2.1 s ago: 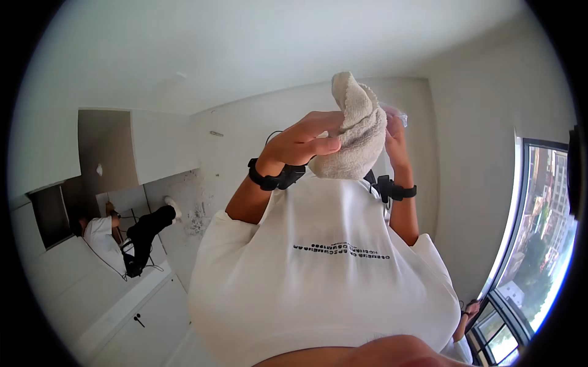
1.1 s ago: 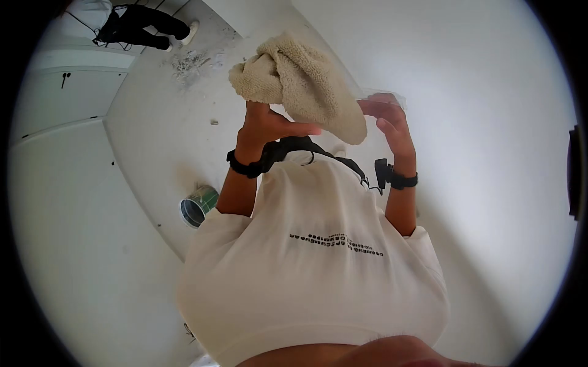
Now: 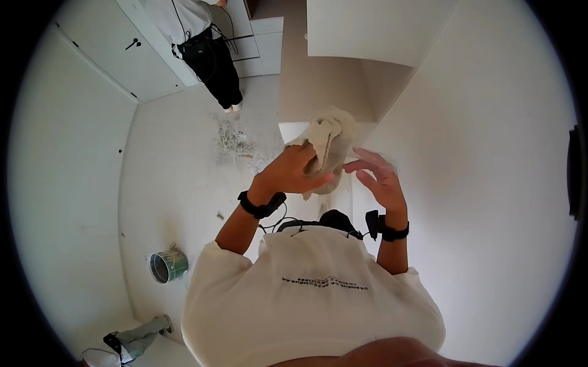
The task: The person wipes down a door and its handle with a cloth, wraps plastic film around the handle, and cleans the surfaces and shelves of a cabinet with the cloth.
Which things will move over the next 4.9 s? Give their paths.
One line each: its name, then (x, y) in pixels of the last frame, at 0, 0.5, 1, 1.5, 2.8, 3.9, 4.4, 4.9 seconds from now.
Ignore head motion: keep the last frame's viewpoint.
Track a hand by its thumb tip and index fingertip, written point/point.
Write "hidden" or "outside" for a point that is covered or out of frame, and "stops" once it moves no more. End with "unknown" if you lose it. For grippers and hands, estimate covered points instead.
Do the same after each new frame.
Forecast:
off-white cleaning cloth: (326, 147) (349, 38) (360, 50) (357, 61) (361, 58) hidden (374, 140) (373, 134)
clear plastic film: (379, 161) (422, 92) (423, 69) (422, 63) (425, 103) hidden (375, 163) (367, 158)
left hand: (326, 175)/(318, 156) (344, 52)/(350, 41) (375, 67)/(373, 59) (355, 83)/(354, 71) (354, 78)/(352, 64) unknown
right hand: (356, 175)/(353, 149) (400, 91)/(420, 69) (402, 72)/(425, 56) (399, 58)/(423, 45) (400, 99)/(425, 85) unknown

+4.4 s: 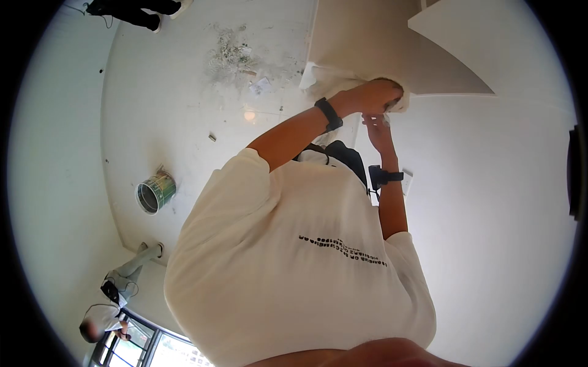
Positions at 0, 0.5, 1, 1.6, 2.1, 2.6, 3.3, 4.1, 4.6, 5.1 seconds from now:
off-white cleaning cloth: (390, 94) (391, 89) (406, 77) (357, 54) (361, 59) (359, 45) (363, 80) (352, 28) (366, 37) outside
clear plastic film: (383, 119) (374, 107) (373, 88) (371, 70) (361, 79) (354, 57) (352, 86) (345, 40) (355, 65) (355, 67)
left hand: (386, 101)/(392, 96) (386, 96)/(389, 94) (408, 95)/(410, 91) (333, 68)/(331, 65) (340, 66)/(359, 49) (335, 53)/(353, 39) (342, 80)/(354, 78) (333, 33)/(347, 19) (359, 45)/(363, 25) outside
right hand: (365, 115)/(368, 107) (361, 114)/(374, 96) (392, 94)/(393, 82) (359, 74)/(368, 63) (347, 78)/(361, 70) (339, 56)/(354, 46) (336, 76)/(356, 75) (331, 34)/(351, 34) (341, 57)/(361, 61) (340, 63)/(362, 66)

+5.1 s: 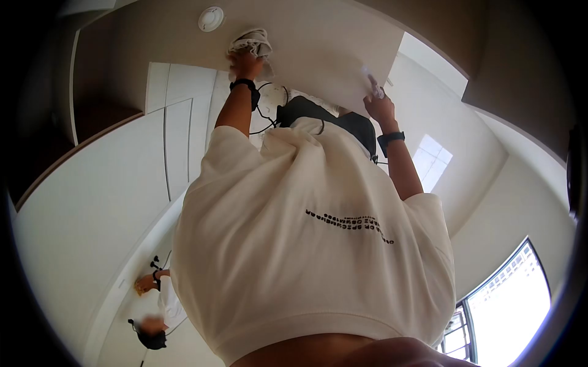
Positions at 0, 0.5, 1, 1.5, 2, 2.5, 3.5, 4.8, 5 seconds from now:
off-white cleaning cloth: (252, 48) (198, 57) (287, 61) (349, 64) (281, 43) (278, 46) (389, 148) (203, 158) (201, 159)
clear plastic film: (373, 84) (355, 103) (357, 102) (342, 109) (300, 68) (400, 156) (405, 175) (312, 101) (292, 66)
left hand: (262, 58)/(238, 49) (205, 65)/(191, 58) (278, 76)/(278, 59) (336, 69)/(347, 55) (271, 58)/(270, 40) (275, 59)/(266, 41) (388, 151)/(388, 143) (198, 164)/(203, 151) (195, 167)/(200, 152)
right hand: (368, 98)/(372, 76) (345, 113)/(356, 95) (348, 113)/(357, 95) (329, 117)/(347, 100) (292, 80)/(303, 65) (385, 148)/(402, 153) (394, 165)/(407, 165) (301, 122)/(308, 87) (272, 86)/(279, 48)

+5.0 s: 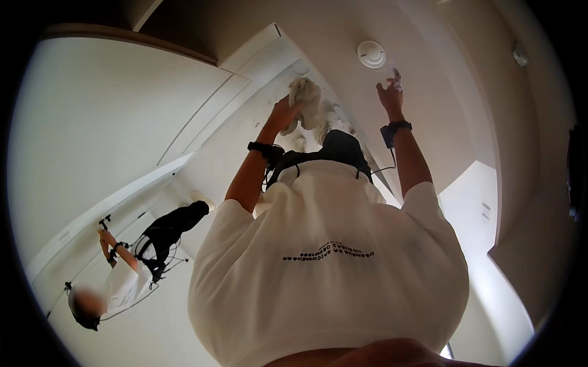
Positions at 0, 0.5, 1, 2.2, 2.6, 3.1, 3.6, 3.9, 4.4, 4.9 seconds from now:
off-white cleaning cloth: (305, 101) (300, 82) (325, 43) (361, 29) (402, 89) (403, 173) (386, 37) (358, 45) (412, 133) (420, 127)
clear plastic film: (397, 80) (390, 41) (406, 49) (522, 114) (485, 177) (422, 214) (399, 131) (406, 177) (369, 225) (400, 193)
white light bulb with round base: (371, 54) (380, 39) (391, 29) hidden hidden hidden hidden (494, 81) stops
left hand: (303, 102)/(300, 98) (299, 81)/(295, 81) (327, 42)/(320, 35) (360, 28)/(361, 24) (405, 94)/(399, 86) (402, 167)/(411, 171) (386, 34)/(390, 29) (358, 51)/(362, 42) (402, 141)/(412, 136) (408, 121)/(421, 119)
right hand: (379, 84)/(395, 69) (375, 48)/(384, 31) (387, 52)/(399, 29) (509, 88)/(522, 90) (464, 163)/(483, 175) (405, 197)/(423, 208) (388, 133)/(404, 128) (394, 166)/(407, 175) (370, 216)/(367, 223) (398, 180)/(404, 188)

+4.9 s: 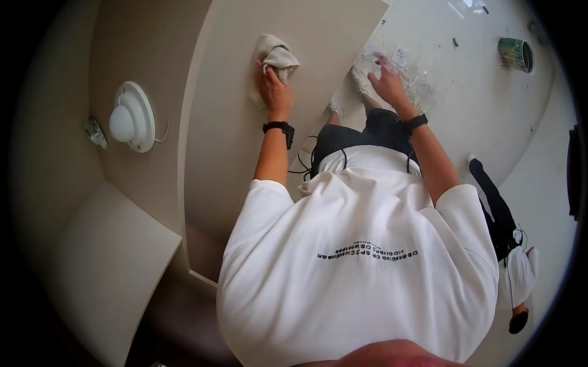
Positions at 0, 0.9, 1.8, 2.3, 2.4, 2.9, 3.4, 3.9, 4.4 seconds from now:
off-white cleaning cloth: (277, 58) (232, 111) outside outside outside (327, 41) (296, 48) (323, 86) (276, 184)
clear plastic film: (386, 63) (366, 84) (418, 62) (397, 27) (413, 36) (414, 42) (423, 69) (364, 60) (320, 129)
left hand: (282, 79)/(268, 67) (247, 115)/(228, 115) (293, 1)/outside outside (344, 10)/outside (332, 55)/(324, 36) (313, 65)/(305, 50) (317, 108)/(319, 95) (293, 190)/(282, 187)
right hand: (370, 74)/(375, 55) (365, 98)/(361, 81) (409, 67)/(411, 64) (388, 36)/(393, 17) (397, 43)/(403, 25) (400, 49)/(404, 29) (414, 84)/(417, 62) (368, 78)/(350, 55) (333, 133)/(307, 130)

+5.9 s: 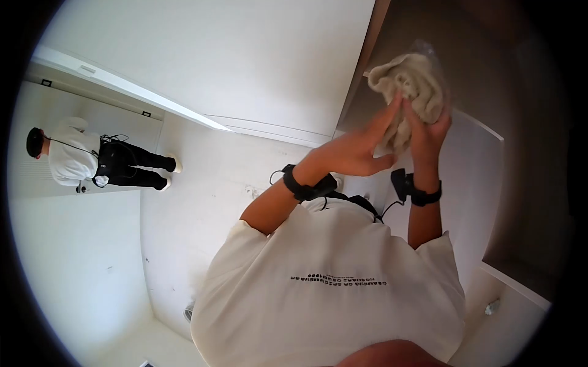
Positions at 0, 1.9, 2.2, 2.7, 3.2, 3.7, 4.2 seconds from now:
off-white cleaning cloth: (409, 95) hidden (448, 106) (430, 72) (464, 103) (448, 88) (438, 41)
left hand: (391, 153)/(404, 105) (407, 46)/(403, 25) (462, 83)/(469, 69) (450, 87)/(457, 75) (457, 110)/(460, 94) (381, 103)/(368, 64) (366, 9)/outside
right hand: (408, 96)/(435, 74) (454, 77)/(465, 69) (460, 75)/(469, 65) (426, 67)/(433, 53) (467, 86)/(478, 82) (447, 86)/(448, 74) (433, 35)/(426, 19)

